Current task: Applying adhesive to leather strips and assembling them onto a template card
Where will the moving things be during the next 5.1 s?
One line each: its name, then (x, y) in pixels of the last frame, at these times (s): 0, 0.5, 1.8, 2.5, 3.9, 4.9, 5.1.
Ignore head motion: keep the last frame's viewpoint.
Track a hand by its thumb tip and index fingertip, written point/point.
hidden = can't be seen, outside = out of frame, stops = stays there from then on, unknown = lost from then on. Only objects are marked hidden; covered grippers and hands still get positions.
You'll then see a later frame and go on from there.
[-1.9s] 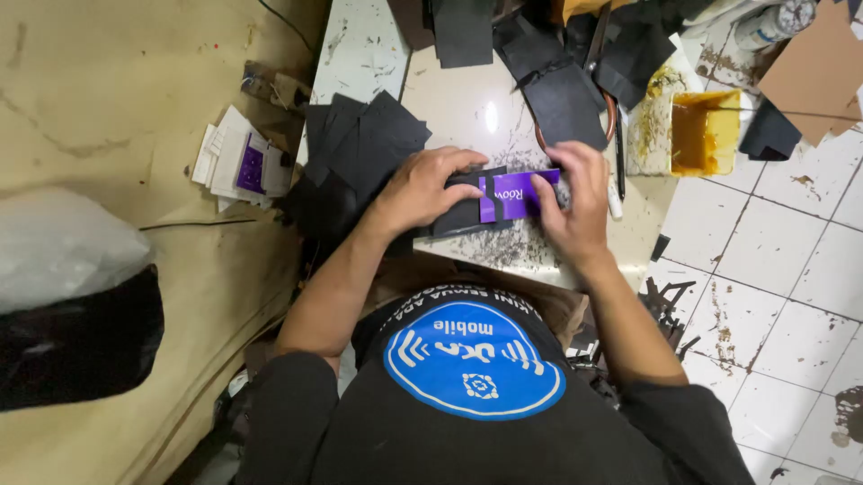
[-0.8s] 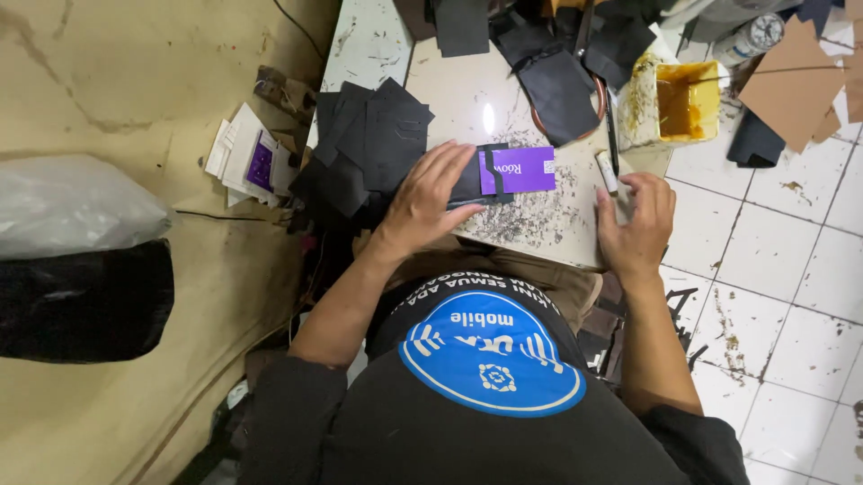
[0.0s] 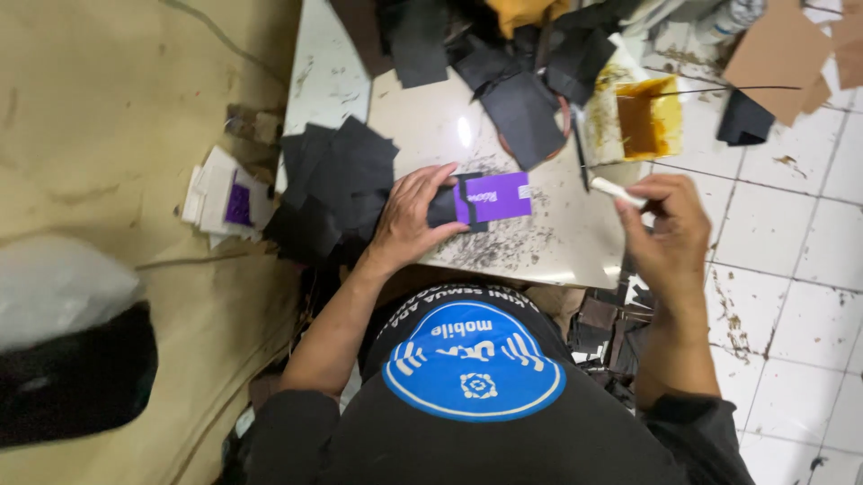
white glue applicator stick: (618, 191) (657, 123) (481, 161) (477, 176) (487, 199) (499, 196) (482, 179)
left hand: (466, 229)/(455, 167) (465, 229)/(453, 164) (457, 215)/(445, 172) stops
right hand: (618, 200)/(630, 192) (662, 116)/(664, 110) (476, 148)/(468, 135) (465, 163)/(458, 153) (479, 195)/(469, 191) (500, 186)/(490, 180) (476, 172)/(471, 166)

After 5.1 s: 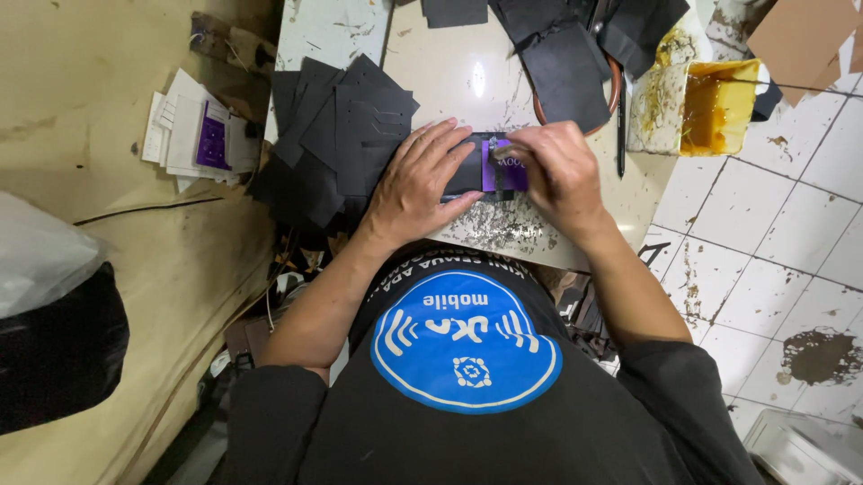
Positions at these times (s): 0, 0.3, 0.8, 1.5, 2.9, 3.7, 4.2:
black leather card-holder panel: (467, 166) (465, 166) (466, 167) (467, 168) (457, 194) (479, 196) (476, 200)
purple template card: (516, 163) (516, 163) (516, 163) (516, 163) (507, 163) (484, 111) (484, 111)
white glue applicator stick: (510, 152) (508, 125) (501, 128) (509, 196) (605, 190) (535, 173) (515, 205)
left hand: (481, 194)/(474, 146) (481, 194)/(474, 145) (482, 192)/(474, 145) (482, 194)/(476, 139) (465, 210)/(435, 168) (449, 163)/(442, 150) (449, 165)/(465, 125)
right hand: (512, 150)/(508, 142) (521, 124)/(516, 114) (504, 126)/(499, 116) (512, 193)/(502, 190) (620, 177)/(616, 160) (528, 178)/(530, 161) (512, 206)/(505, 193)

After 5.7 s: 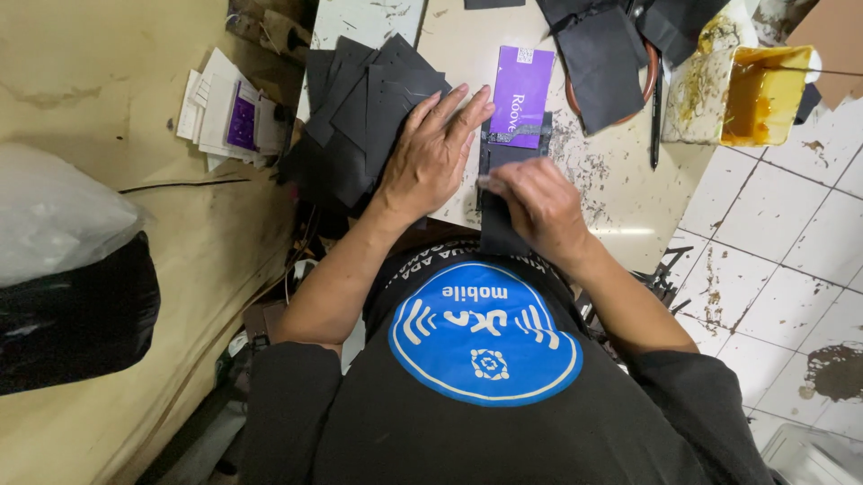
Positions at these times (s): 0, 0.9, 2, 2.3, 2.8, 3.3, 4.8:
black leather card-holder panel: (506, 172) (509, 162) (512, 142) (512, 141) (516, 142) (511, 140) (508, 143)
white glue applicator stick: (494, 183) (635, 184) (636, 170) stops
left hand: (472, 137)/(485, 91) (495, 227)/(504, 221) (495, 130)/(484, 138) stops
right hand: (489, 186)/(492, 179) (620, 171)/(629, 166) (534, 133)/(534, 119) (535, 133)/(532, 119) (580, 129)/(577, 108) (529, 145)/(530, 120) (514, 148)/(517, 110)

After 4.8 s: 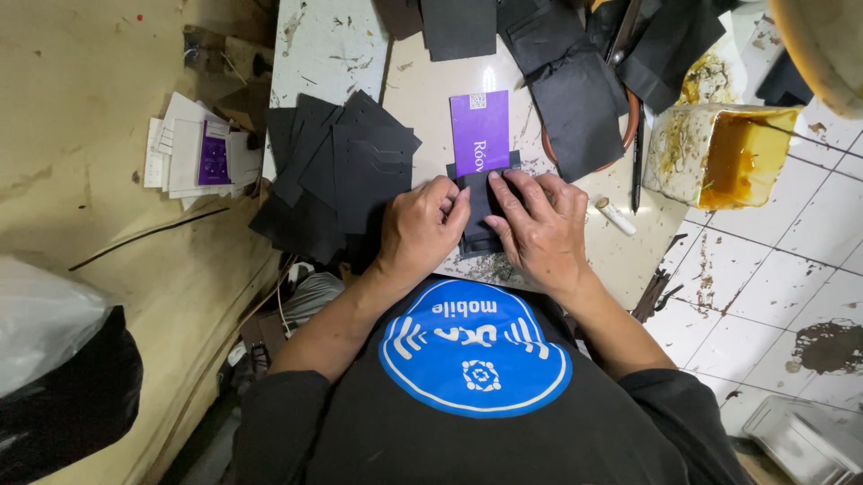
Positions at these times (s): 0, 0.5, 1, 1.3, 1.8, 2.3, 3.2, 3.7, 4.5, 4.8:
black leather card-holder panel: (483, 207) (490, 213) (484, 223) (477, 220) (483, 210) (480, 234) (484, 220) (489, 225) (462, 229) (462, 212)
purple template card: (480, 135) (480, 135) (481, 144) (481, 149) (480, 165) (480, 165) (480, 165) (480, 165) (543, 237) (537, 227)
left hand: (467, 194)/(455, 203) (489, 222)/(500, 188) (431, 208)/(453, 181) (431, 213)/(462, 176) (528, 288)/(522, 210) (488, 333)/(491, 323) (423, 292)/(424, 285) (450, 221)/(431, 174) (479, 211)/(490, 190) (488, 221)/(483, 176)
right hand: (488, 217)/(490, 176) (510, 214)/(511, 174) (469, 200)/(487, 147) (451, 226)/(468, 170) (547, 163)/(527, 109) (465, 170)/(492, 139) (390, 139)/(398, 58) (549, 211)/(545, 179) (570, 231)/(587, 205) (525, 225)/(562, 185)

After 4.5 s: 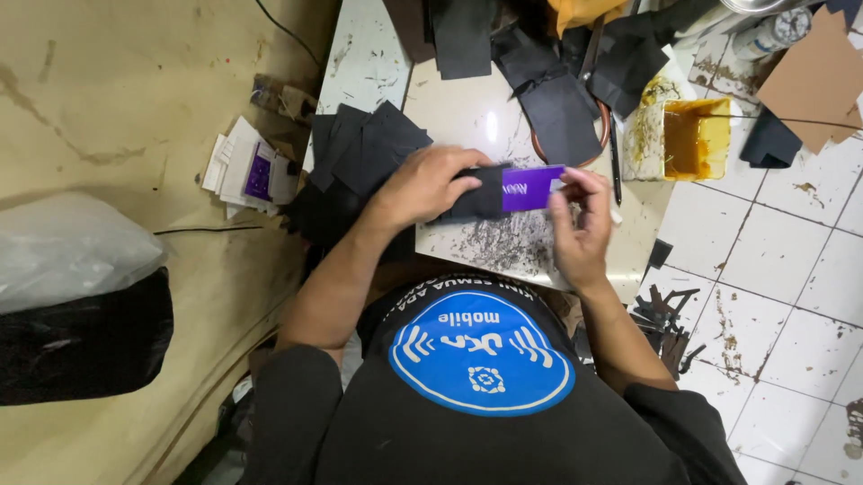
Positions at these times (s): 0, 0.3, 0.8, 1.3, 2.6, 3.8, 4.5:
black leather card-holder panel: (465, 195) (465, 186) (470, 183) stops
purple template card: (533, 189) (528, 184) (517, 180) (519, 178) (514, 179) (516, 173) (510, 184)
left hand: (479, 182)/(489, 165) (488, 197)/(483, 157) (497, 210)/(485, 149) (495, 200)/(484, 144) (492, 193)/(484, 154) (493, 190)/(483, 144) (496, 201)/(481, 141)
right hand: (557, 192)/(569, 168) (519, 195)/(548, 156) (487, 171)/(522, 109) (488, 155)/(522, 107) (495, 147)/(516, 111) (490, 151)/(511, 112) (488, 154)/(513, 96)

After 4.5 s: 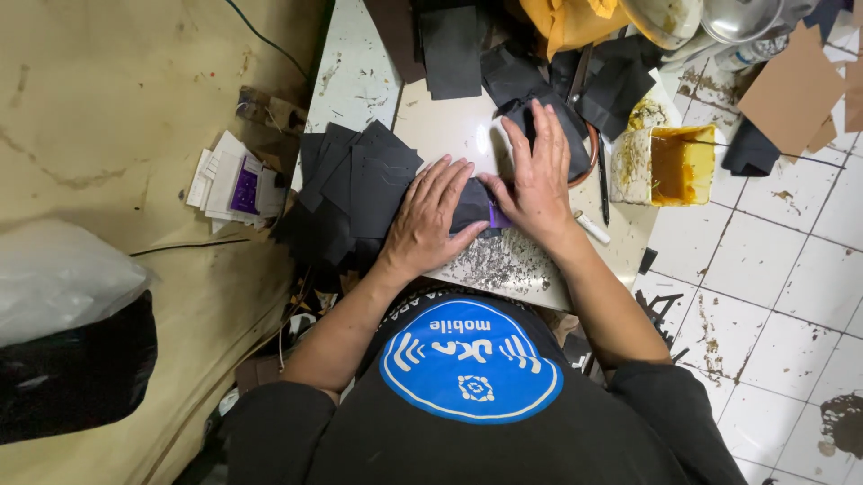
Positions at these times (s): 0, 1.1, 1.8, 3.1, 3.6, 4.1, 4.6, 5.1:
black leather card-holder panel: (464, 205) (441, 212) (459, 210) (452, 247) (453, 220) stops
purple template card: (502, 209) (517, 208) (517, 208) (514, 243) (506, 217) stops
white glue applicator stick: (592, 228) (592, 228) (591, 226) (613, 199) (716, 180) (684, 170) (633, 243) (497, 190)
left hand: (487, 224)/(472, 165) (358, 193)/(346, 158) (484, 217)/(475, 178) (464, 238)/(479, 218) (459, 208)/(466, 181) (461, 212)/(462, 188) (459, 209)/(455, 189) (459, 210)/(453, 191)
right hand: (479, 176)/(504, 121) (423, 204)/(413, 133) (578, 236)/(595, 220) (604, 207)/(609, 188) (704, 180)/(714, 169) (684, 172)/(688, 157) (637, 240)/(633, 218) (504, 192)/(503, 173)

